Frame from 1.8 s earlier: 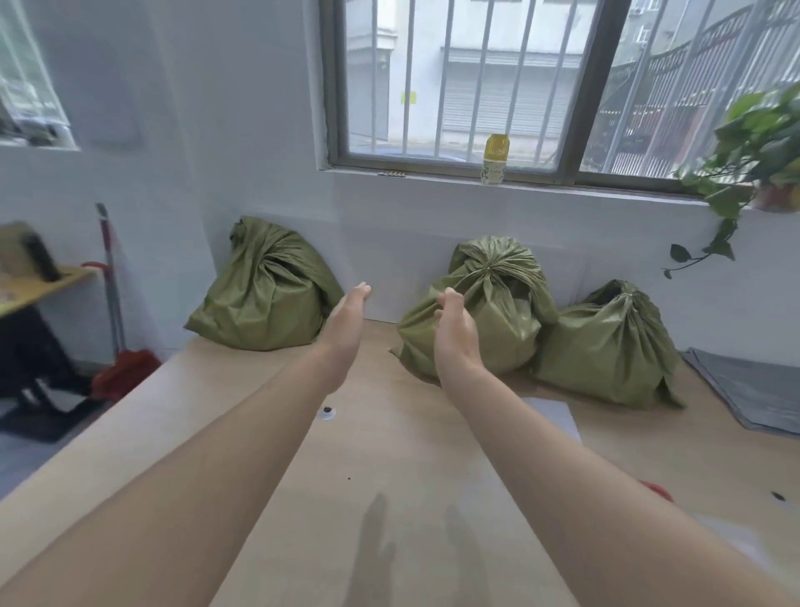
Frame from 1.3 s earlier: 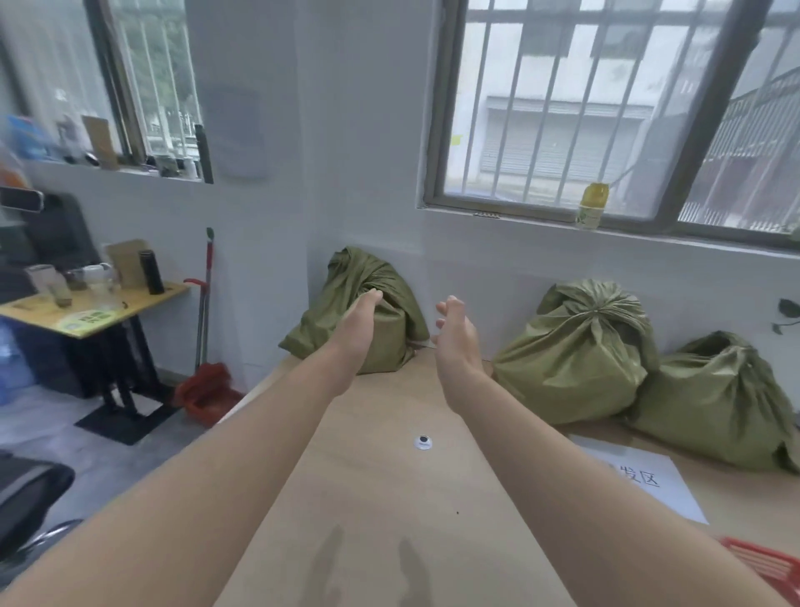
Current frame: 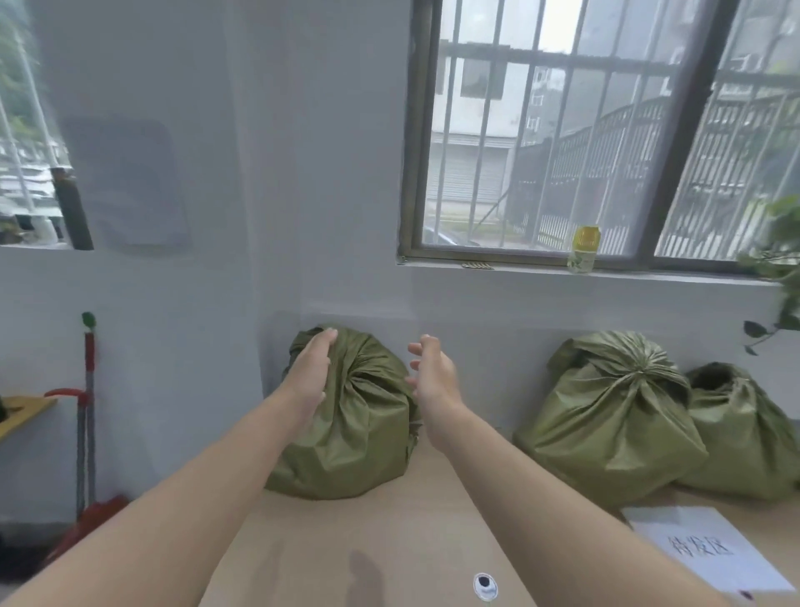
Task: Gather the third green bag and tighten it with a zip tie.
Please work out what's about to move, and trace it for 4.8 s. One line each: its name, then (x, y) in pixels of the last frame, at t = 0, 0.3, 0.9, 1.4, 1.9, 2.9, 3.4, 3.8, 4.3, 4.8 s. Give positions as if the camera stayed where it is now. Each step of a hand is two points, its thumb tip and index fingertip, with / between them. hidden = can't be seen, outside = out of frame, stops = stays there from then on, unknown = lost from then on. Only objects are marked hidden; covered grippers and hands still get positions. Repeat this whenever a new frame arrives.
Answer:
green woven bag: (350, 419) (350, 419) (350, 419) (350, 419) (329, 412) (358, 501) outside outside outside outside
left hand: (333, 330)/(330, 332) (284, 351)/(288, 353) (294, 366)/(300, 370) (320, 342)/(327, 354) (328, 339)/(330, 338) (321, 374)/(325, 357) (436, 475)/(437, 438) (666, 587)/(658, 549) outside outside
right hand: (423, 341)/(402, 353) (353, 359)/(338, 370) (350, 372)/(347, 376) (357, 365)/(353, 373) (356, 353)/(357, 371) (442, 389)/(446, 393) (607, 503)/(607, 487) outside outside outside

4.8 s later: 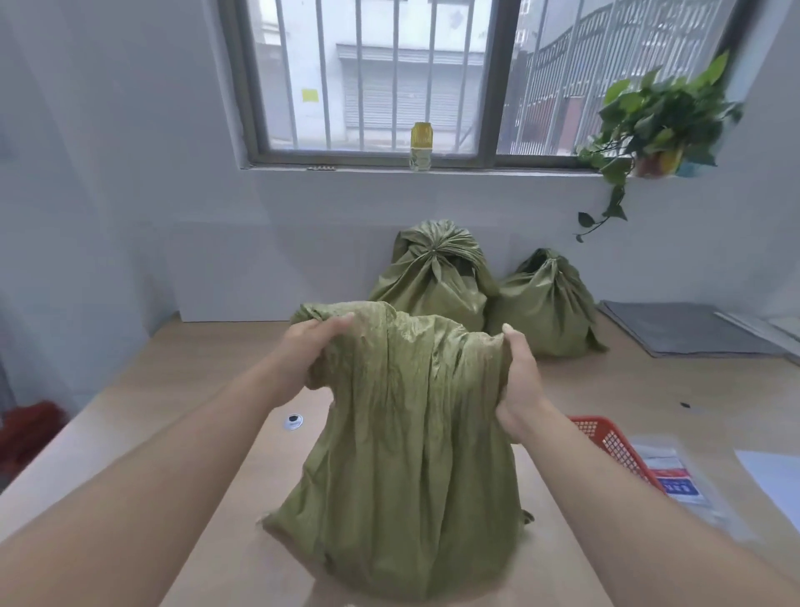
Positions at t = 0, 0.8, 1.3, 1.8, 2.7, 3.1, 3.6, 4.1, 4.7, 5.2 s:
green woven bag: (406, 444) (432, 373) (425, 389) (422, 412) (426, 436) (427, 440) (435, 437) (437, 428) (432, 445) (437, 439)
left hand: (357, 317)/(354, 338) (291, 337)/(285, 324) (259, 314)/(271, 322) (298, 318)/(297, 334) (316, 350)/(317, 340) (323, 350)/(325, 335) (383, 374)/(374, 360) (370, 356)/(362, 356) (378, 354)/(384, 367) (399, 343)/(397, 349)
right hand: (501, 326)/(467, 342) (554, 329)/(573, 316) (519, 311)/(518, 311) (539, 309)/(538, 320) (516, 319)/(522, 324) (515, 331)/(515, 324) (514, 328)/(511, 321) (499, 313)/(499, 316) (473, 342)/(480, 331) (471, 329)/(477, 328)

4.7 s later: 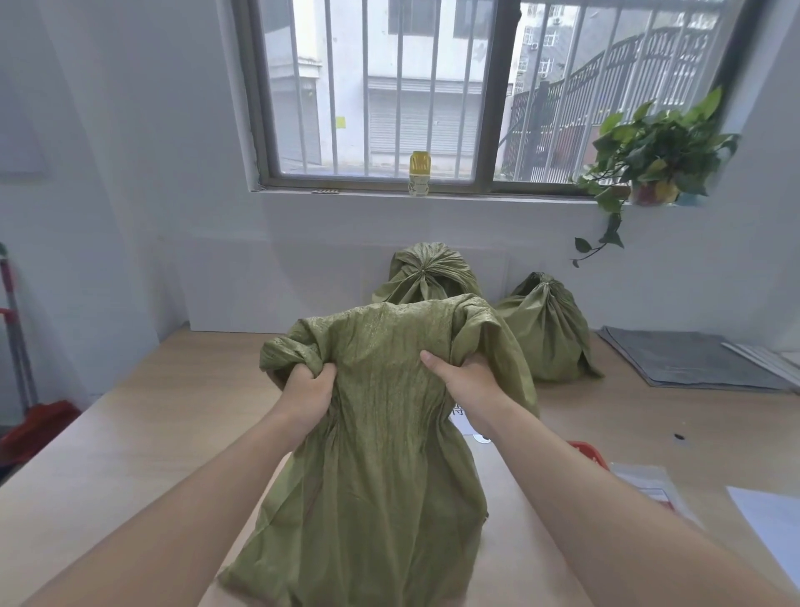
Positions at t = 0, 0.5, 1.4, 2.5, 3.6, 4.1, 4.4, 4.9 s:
green woven bag: (379, 451) (385, 445) (384, 467) (387, 473) (397, 465) (396, 459) (397, 454) (388, 457)
left hand: (333, 362)/(339, 374) (352, 352)/(353, 359) (358, 353)/(358, 358) (391, 370)/(387, 371) (410, 410)/(422, 405) (420, 404)/(404, 387) (416, 397)/(415, 388) (434, 392)/(408, 371)
right hand: (422, 355)/(433, 345) (420, 342)/(434, 343) (415, 358)/(424, 361) (404, 375)/(414, 370) (392, 337)/(368, 360) (356, 363)/(375, 362) (380, 344)/(396, 346) (388, 328)/(388, 324)

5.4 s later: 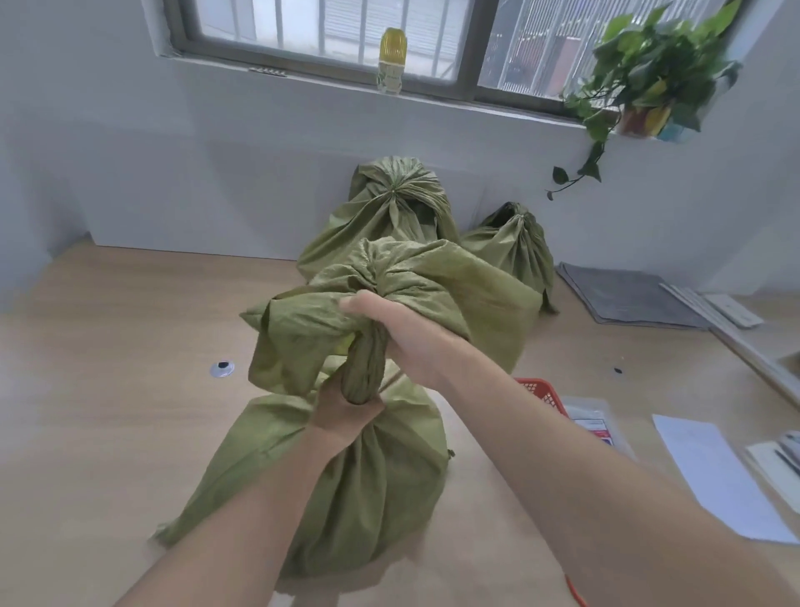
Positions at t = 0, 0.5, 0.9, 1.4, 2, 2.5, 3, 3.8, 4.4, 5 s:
green woven bag: (350, 438) (340, 437) (329, 449) (351, 463) (386, 529) (450, 594) (533, 588) (549, 575) (551, 571) (540, 577)
white zip tie: hidden hidden hidden hidden hidden hidden hidden (639, 509) (640, 519) (645, 538)
left hand: (382, 402)/(371, 385) (375, 396)/(378, 381) (359, 405)/(372, 385) (372, 427)/(367, 409) (428, 477)/(425, 473) (523, 535)/(498, 519) (585, 539)/(558, 515) (587, 533)/(565, 514) (586, 535)/(564, 513) (576, 542)/(557, 523)
right hand: (335, 307)/(339, 309) (380, 271)/(406, 277) (397, 293)/(392, 318) (457, 430)/(444, 429) (565, 529)/(548, 503) (635, 551)/(613, 531) (660, 553)/(642, 539) (636, 551)/(631, 535) (656, 561)/(647, 554) (649, 561)/(646, 568)

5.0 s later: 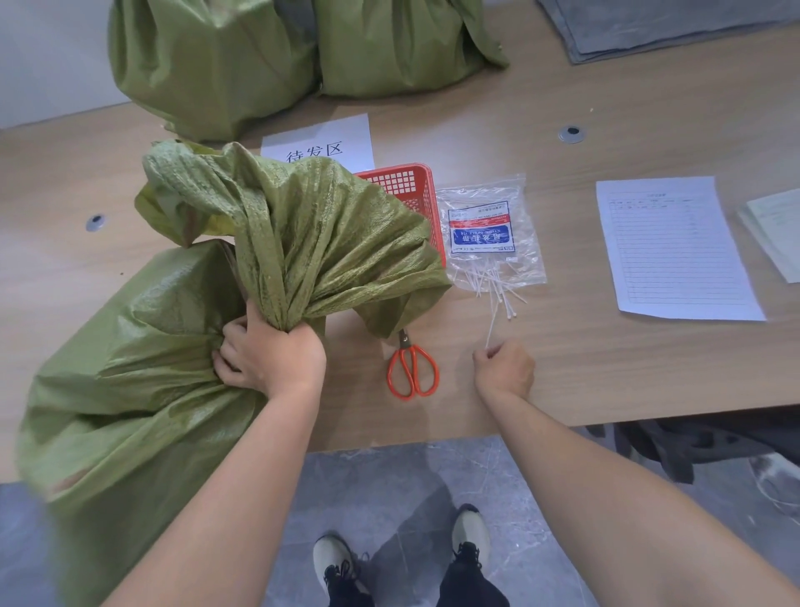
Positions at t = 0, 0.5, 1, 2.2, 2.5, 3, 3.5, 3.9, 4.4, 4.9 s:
green woven bag: (181, 363) (139, 370) (72, 368) (51, 266) outside (10, 264) outside outside (2, 280) outside
white zip tie: (491, 328) (432, 317) (127, 332) hidden hidden hidden hidden outside outside outside
left hand: (284, 331)/(273, 314) (206, 327)/(209, 309) (31, 262)/(39, 257) (8, 153)/(28, 132) outside outside outside outside outside outside
right hand: (486, 350)/(487, 358) (441, 338)/(442, 338) (119, 355)/(131, 360) outside outside (7, 189)/(15, 188) outside/(47, 188) outside/(3, 189) outside outside

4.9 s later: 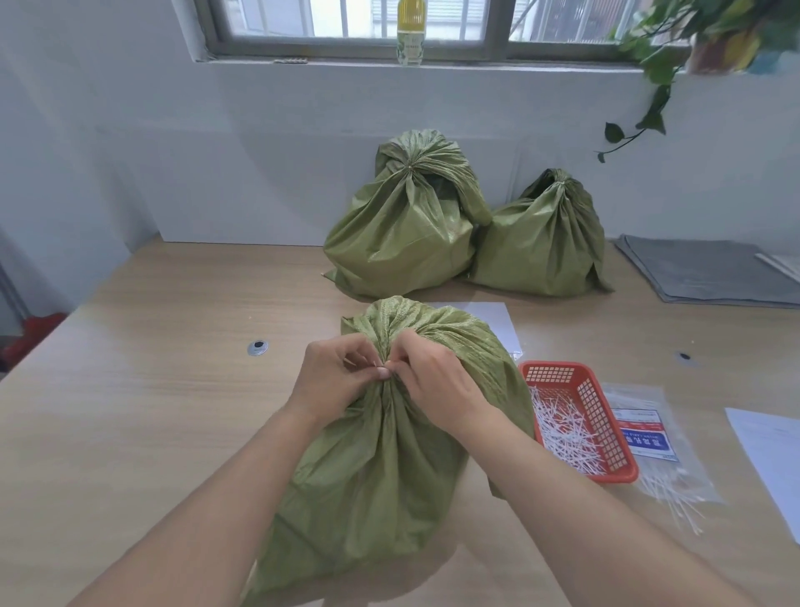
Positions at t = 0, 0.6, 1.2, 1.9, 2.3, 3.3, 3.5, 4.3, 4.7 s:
green woven bag: (379, 451) (376, 436) stops
white zip tie: (384, 369) (390, 353) (395, 355) (399, 357) (401, 360) (404, 366) (405, 366) (399, 358) (394, 360)
left hand: (386, 376)/(374, 369) (386, 364)/(389, 354) (387, 358)/(392, 356) (395, 365)/(398, 361) (394, 365)/(399, 364) (406, 373)/(399, 364) (401, 374)/(401, 362) (396, 361)/(394, 355) (398, 366)/(399, 362)
right hand: (396, 360)/(401, 363) (395, 361)/(399, 350) (403, 362)/(405, 348) (406, 363)/(403, 351) (408, 365)/(409, 351) (410, 369)/(413, 352) (410, 368)/(422, 358) (408, 363)/(407, 357) (394, 361)/(398, 390)

